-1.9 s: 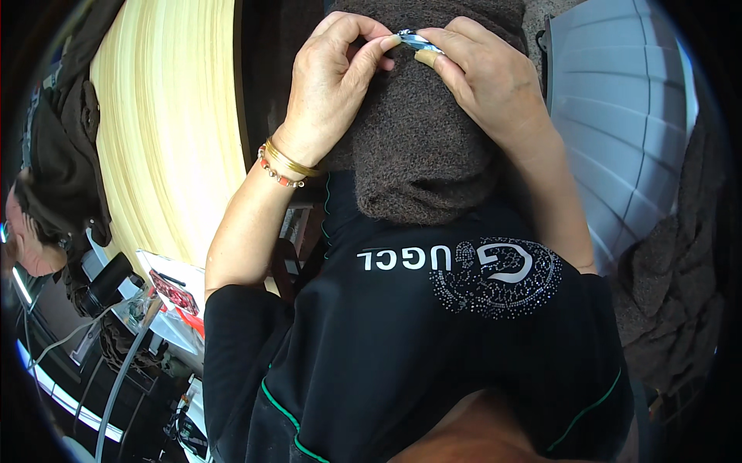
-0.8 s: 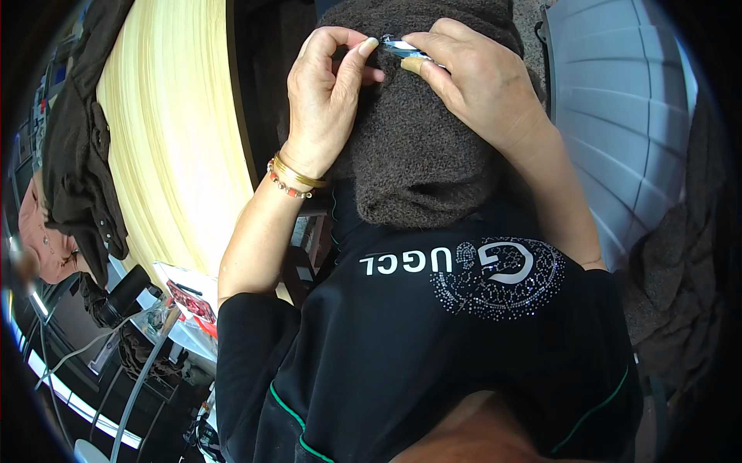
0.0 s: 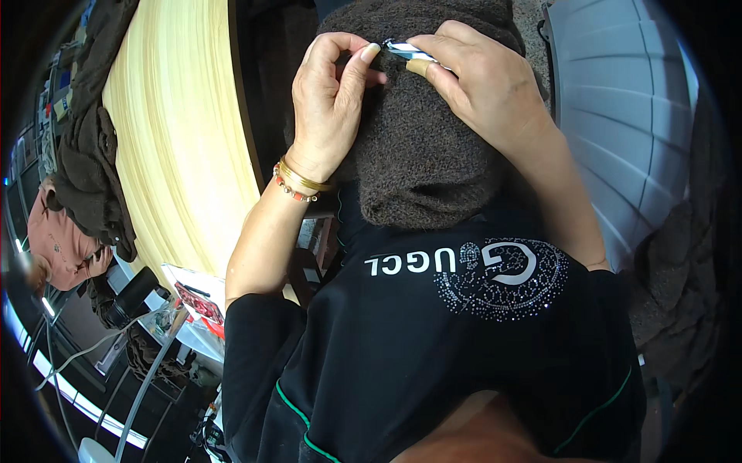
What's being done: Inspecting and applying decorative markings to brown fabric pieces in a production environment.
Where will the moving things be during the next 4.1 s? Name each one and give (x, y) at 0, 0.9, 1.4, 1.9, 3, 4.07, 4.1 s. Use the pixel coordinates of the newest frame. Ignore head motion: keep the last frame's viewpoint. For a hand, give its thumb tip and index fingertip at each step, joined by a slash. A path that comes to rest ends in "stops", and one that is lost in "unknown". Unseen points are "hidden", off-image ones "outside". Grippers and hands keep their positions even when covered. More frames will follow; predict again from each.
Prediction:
metal thread snips: (414, 53) (529, 52) (491, 54) (488, 60) (371, 18) (367, 22) (365, 22)
brown knit cardigan: (420, 134) (427, 119) (415, 115) (418, 112) (402, 113) stops
left hand: (373, 54)/(370, 52) (339, 82)/(351, 61) (237, 82)/(244, 68) (358, 32)/(360, 21) (320, 9)/(324, 18) stops
right hand: (424, 63)/(415, 40) (514, 57)/(510, 33) (474, 64)/(464, 33) (472, 72)/(465, 41) (376, 29)/(372, 8) (369, 26)/(365, 7) (367, 27)/(363, 8)

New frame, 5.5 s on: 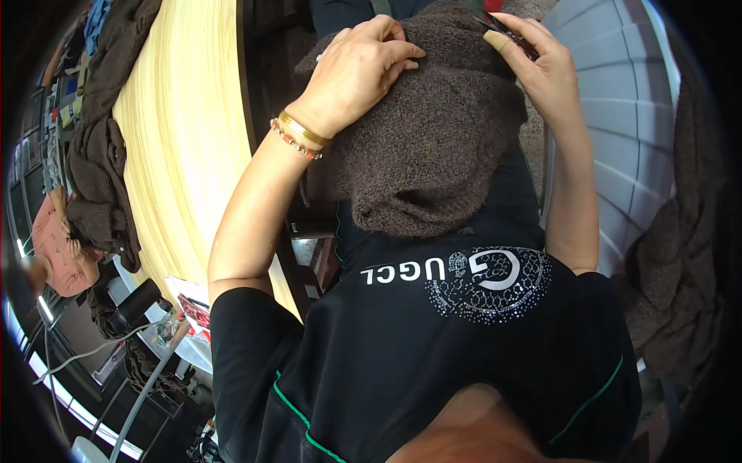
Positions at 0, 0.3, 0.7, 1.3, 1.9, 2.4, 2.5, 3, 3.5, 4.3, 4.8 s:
metal thread snips: (508, 35) (494, 42) (427, 52) (406, 42) (404, 42) (460, 38) (474, 38) (551, 33) (561, 54) hidden hidden
brown knit cardigan: (422, 127) (422, 126) (411, 128) (406, 129) (403, 130) (400, 119) (400, 119) (303, 58) hidden hidden hidden
left hand: (402, 62)/(413, 53) (399, 52)/(400, 46) (384, 32)/(383, 29) (381, 25)/(380, 31) (379, 20)/(378, 28) (346, 64)/(293, 35) (351, 94)/(308, 62) (150, 47)/(196, 5) unknown
right hand: (494, 38)/(494, 19) (478, 47)/(475, 24) (431, 59)/(424, 37) (413, 51)/(409, 31) (411, 50)/(406, 31) (458, 42)/(456, 29) (471, 44)/(469, 31) (535, 25)/(530, 10) (546, 42)/(544, 28) unknown

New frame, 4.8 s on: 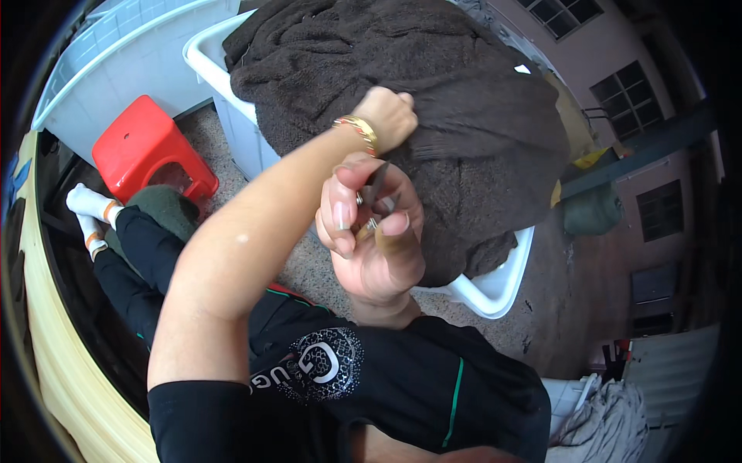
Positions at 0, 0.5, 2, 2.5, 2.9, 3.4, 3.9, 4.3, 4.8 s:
metal thread snips: (371, 199) (442, 155) (386, 78) (215, 125) (110, 276) (154, 266) (196, 279) (202, 240) (223, 182)
brown knit cardigan: (475, 133) (374, 110) (282, 218) (197, 278) (107, 341) (115, 381) (141, 351) (141, 342) (165, 320)
left hand: (399, 123)/(404, 121) (118, 223)/(126, 200) (84, 442)/(81, 434) (91, 358)/(78, 321) (85, 358)/(68, 318) unknown
right hand: (410, 223)/(329, 162) (438, 191)/(432, 119) (372, 79)/(409, 59) (179, 146)/(160, 101) (95, 302)/(71, 257) (150, 283)/(140, 273) (195, 279)/(177, 285) (196, 246)/(184, 245) (214, 190)/(206, 183)

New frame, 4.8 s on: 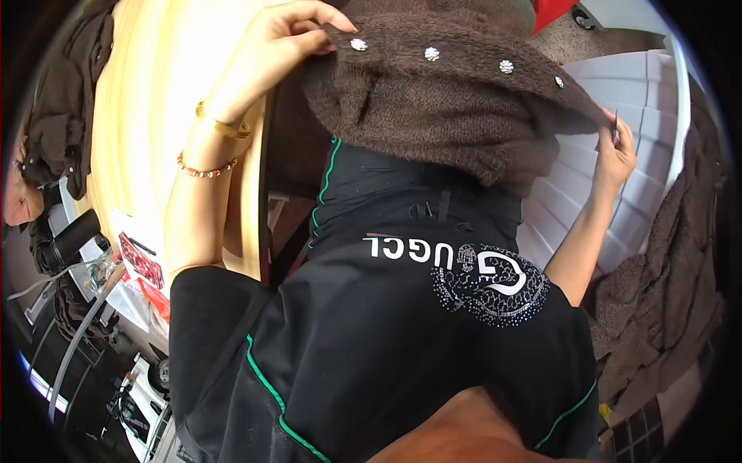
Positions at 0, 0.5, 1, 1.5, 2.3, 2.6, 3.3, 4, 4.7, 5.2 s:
metal thread snips: (616, 134) (606, 133) (536, 84) (433, 67) (431, 65) (431, 64) (412, 69) (413, 76) stops
brown knit cardigan: (446, 98) (432, 84) (428, 86) (394, 98) (388, 93) (390, 96) (388, 97) (413, 95) (418, 96) (419, 97)
left hand: (324, 29)/(341, 25) (331, 49)/(350, 35) (359, 66)/(356, 42) (342, 56)/(347, 50) (333, 42)/(339, 36) (344, 58)/(332, 57) (362, 74)/(350, 63) (365, 81)/(366, 82) (370, 81)/(375, 81) (369, 78)/(373, 76)
right hand: (602, 119)/(607, 108) (594, 121)/(609, 103) (509, 80)/(521, 42) (415, 82)/(412, 46) (417, 80)/(416, 47) (417, 77)/(414, 45) (407, 84)/(402, 52) (410, 87)/(406, 60) unknown

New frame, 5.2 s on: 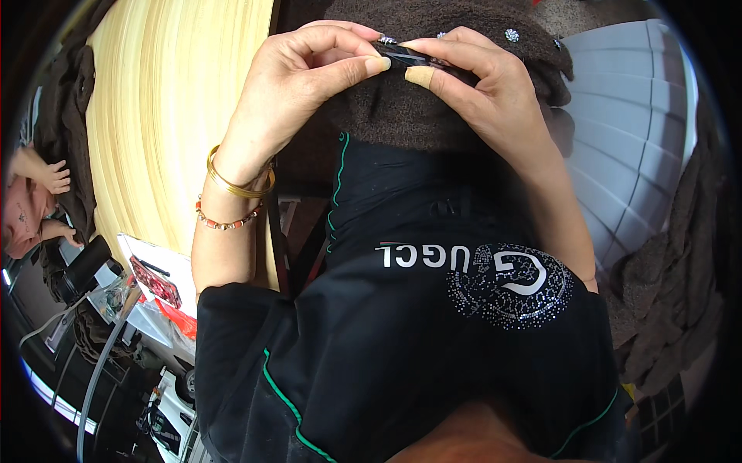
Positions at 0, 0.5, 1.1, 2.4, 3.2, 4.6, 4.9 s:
metal thread snips: (420, 60) (421, 63) (527, 115) (570, 100) (554, 69) (569, 76) (567, 72)
brown knit cardigan: (431, 83) (448, 76) (448, 73) (500, 90) (496, 87) (468, 79) (468, 79)
left hand: (373, 67)/(378, 64) (373, 77)/(375, 74) (332, 35)/(321, 41) (547, 48)/(543, 36) (535, 55)/(526, 48) (378, 3)/(380, 15) (381, 29)/(345, 8)
right hand: (423, 76)/(413, 51) (418, 76)/(407, 54) (514, 130)/(507, 95) (555, 104)/(562, 76) (549, 76)/(551, 49) (559, 79)/(563, 55) (558, 77)/(563, 54)

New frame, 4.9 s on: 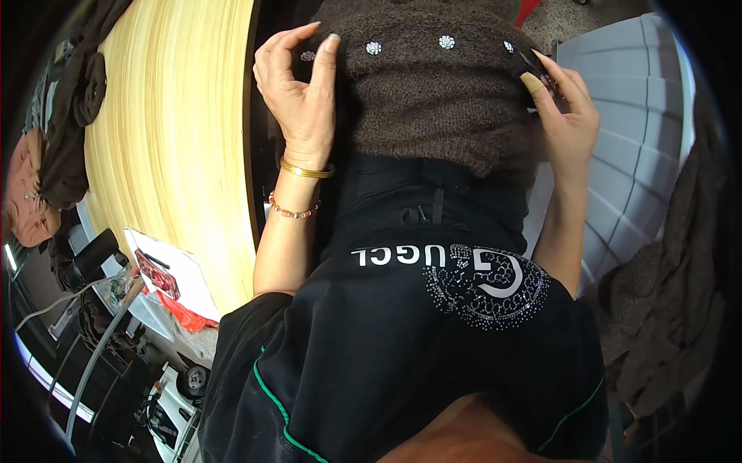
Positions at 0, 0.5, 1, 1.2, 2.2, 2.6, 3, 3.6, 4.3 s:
metal thread snips: (540, 72) (546, 80) (589, 92) (592, 97) (676, 317) (668, 325) (692, 339) hidden hidden
brown knit cardigan: (431, 87) (427, 80) outside outside outside stops
brown knit cardigan: hidden hidden hidden hidden (689, 310) (706, 310) (696, 313) (678, 250) (696, 298)
left hand: (344, 45)/(312, 28) (343, 103)/(319, 70) unknown
right hand: (532, 77)/(536, 53) (532, 80)/(540, 55) (579, 92)/(593, 73) (583, 99)/(597, 81) (663, 319)/(689, 290) (656, 321)/(683, 299) unknown

